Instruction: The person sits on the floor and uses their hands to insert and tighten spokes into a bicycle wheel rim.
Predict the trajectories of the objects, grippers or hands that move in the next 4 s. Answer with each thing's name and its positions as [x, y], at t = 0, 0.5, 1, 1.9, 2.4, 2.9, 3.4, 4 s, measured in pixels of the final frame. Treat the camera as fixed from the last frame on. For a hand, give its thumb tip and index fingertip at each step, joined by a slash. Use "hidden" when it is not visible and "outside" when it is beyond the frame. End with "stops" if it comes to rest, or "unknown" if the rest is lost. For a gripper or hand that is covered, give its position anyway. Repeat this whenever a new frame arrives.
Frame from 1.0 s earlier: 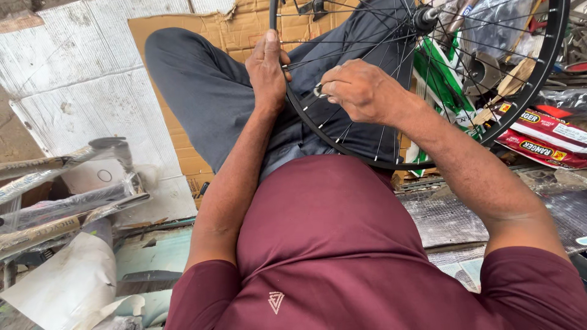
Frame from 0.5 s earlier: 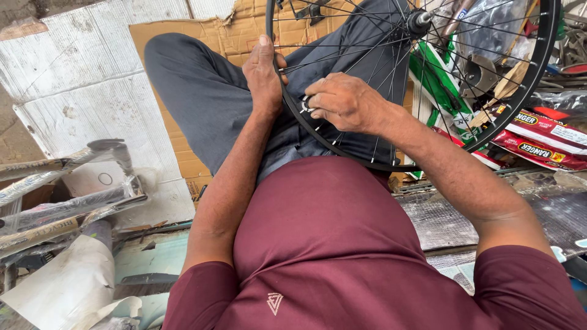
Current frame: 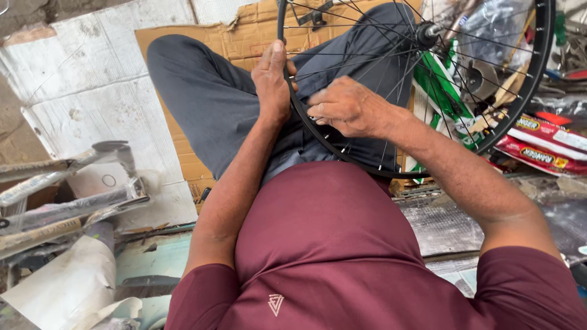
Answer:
black spoked bicycle wheel: [420, 37] [417, 32] [410, 30] [411, 38] [410, 33] [413, 28] [412, 29] [413, 41]
small round metal spoke wrench: [315, 116] [311, 111] [309, 112] [305, 111] [303, 110] [301, 106] [321, 93] [427, 76]
left hand: [276, 46]/[291, 52] [273, 41]/[286, 48] [276, 46]/[281, 52] [279, 46]/[283, 59] [262, 40]/[277, 62] [262, 39]/[278, 61] [319, 50]/[314, 36] [364, 125]/[359, 119]
right hand: [320, 122]/[312, 113] [320, 124]/[316, 117] [316, 128]/[310, 104] [315, 103]/[325, 96] [311, 121]/[306, 112] [295, 101]/[299, 97] [324, 107]/[331, 96] [425, 85]/[435, 81]

